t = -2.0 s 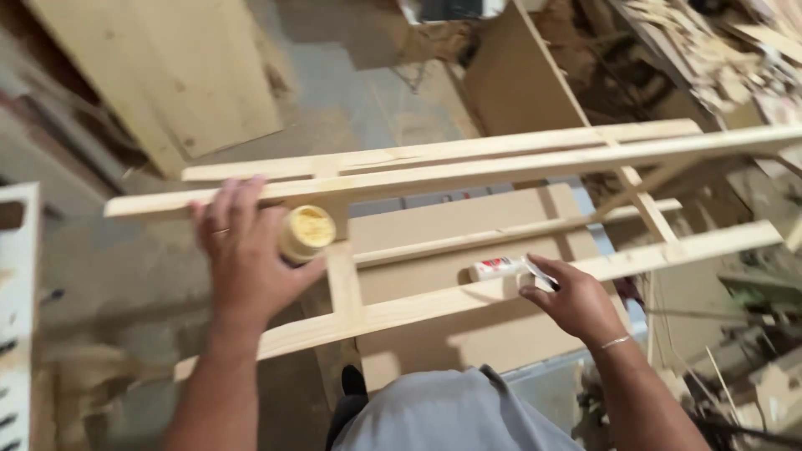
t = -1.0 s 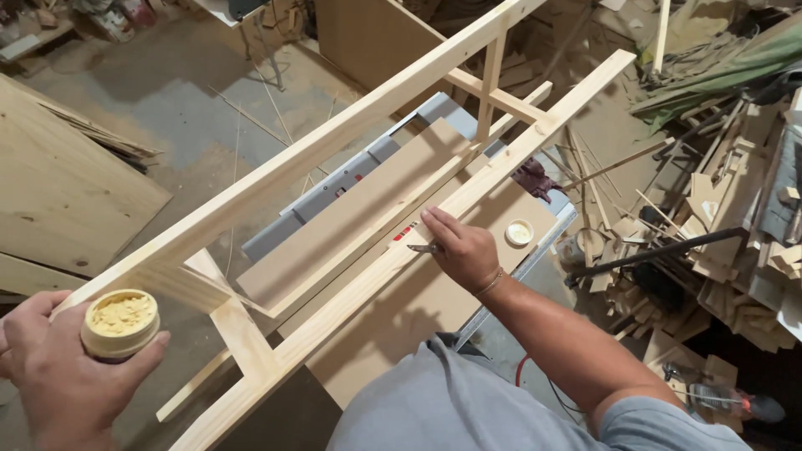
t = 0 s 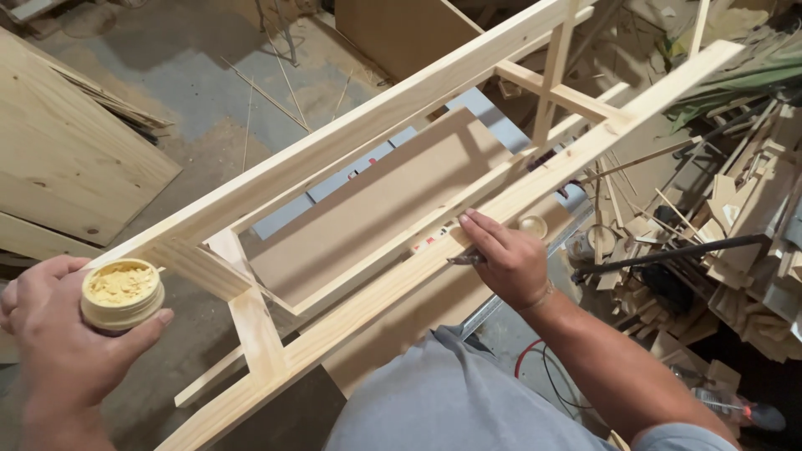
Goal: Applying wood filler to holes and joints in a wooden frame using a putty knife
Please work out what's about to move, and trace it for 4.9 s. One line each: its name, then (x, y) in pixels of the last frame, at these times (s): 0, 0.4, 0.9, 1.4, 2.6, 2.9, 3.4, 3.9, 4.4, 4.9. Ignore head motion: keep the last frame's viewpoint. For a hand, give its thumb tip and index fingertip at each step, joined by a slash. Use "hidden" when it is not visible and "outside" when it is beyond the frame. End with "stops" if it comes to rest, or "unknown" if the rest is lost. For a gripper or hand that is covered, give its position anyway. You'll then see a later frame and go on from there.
long wooden frame: (407, 200) (420, 205) (401, 215) (397, 205) (413, 196) (411, 207) (428, 190) (443, 182) stops
jar of yellow wood filler: (123, 296) (127, 316) (140, 301) (133, 293) (524, 250) (525, 264) (580, 231) (621, 181) (617, 177) (622, 174)
small metal putty knife: (467, 259) (488, 288) (459, 269) (457, 254) (563, 243) (590, 263) (626, 221) (678, 172) (672, 156) (669, 160)
left hand: (163, 320)/(118, 280) (171, 341)/(120, 302) (174, 329)/(130, 293) (168, 318)/(116, 280) (539, 267)/(512, 234) (540, 278)/(508, 242) (598, 235)/(559, 210) (634, 189)/(606, 162) (622, 186)/(604, 159) (604, 187)/(609, 151)
right hand: (466, 238)/(462, 221) (505, 262)/(481, 243) (469, 255)/(457, 237) (455, 260)/(450, 226) (587, 244)/(572, 228) (609, 257)/(591, 241) (656, 222)/(625, 204) (692, 170)/(683, 157) (692, 148)/(664, 139) (679, 148)/(671, 150)

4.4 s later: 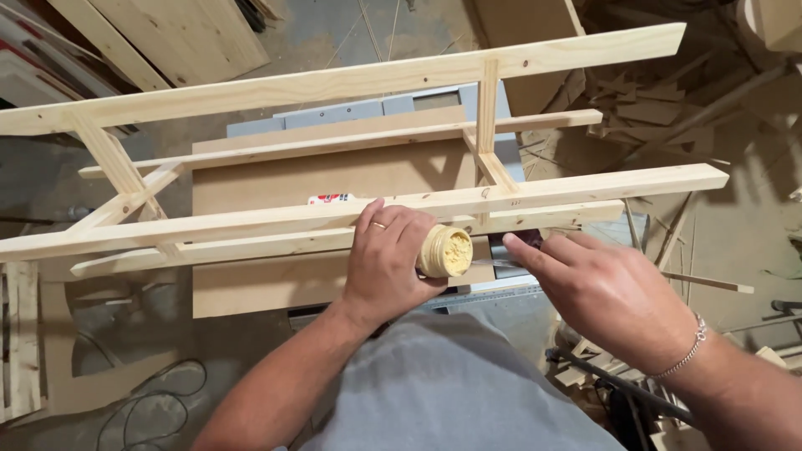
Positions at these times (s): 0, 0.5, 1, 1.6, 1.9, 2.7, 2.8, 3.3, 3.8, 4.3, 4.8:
jar of yellow wood filler: (445, 252) (456, 252) (460, 247) (460, 246) (459, 249) (339, 263) (343, 273) (353, 279) stops
small metal putty knife: (511, 263) (504, 266) (497, 269) (496, 262) (495, 271) (555, 235) (574, 215) (558, 213) (529, 223) (571, 158) (529, 101)
left hand: (450, 265)/(434, 224) (433, 254)/(449, 220) (459, 259)/(453, 216) (464, 263)/(451, 218) (462, 259)/(452, 221) (376, 284)/(347, 243) (371, 285)/(337, 250) (373, 291)/(340, 265) (294, 222)/(292, 215) (300, 185)/(265, 160) (299, 158)/(255, 142)
right hand: (544, 269)/(510, 240) (522, 259)/(513, 256) (523, 268)/(509, 259) (521, 265)/(502, 255) (518, 271)/(498, 264) (571, 254)/(559, 230) (586, 237)/(576, 213) (565, 228)/(559, 219) (541, 243)/(533, 223) (595, 188)/(583, 162) (562, 114)/(540, 93)

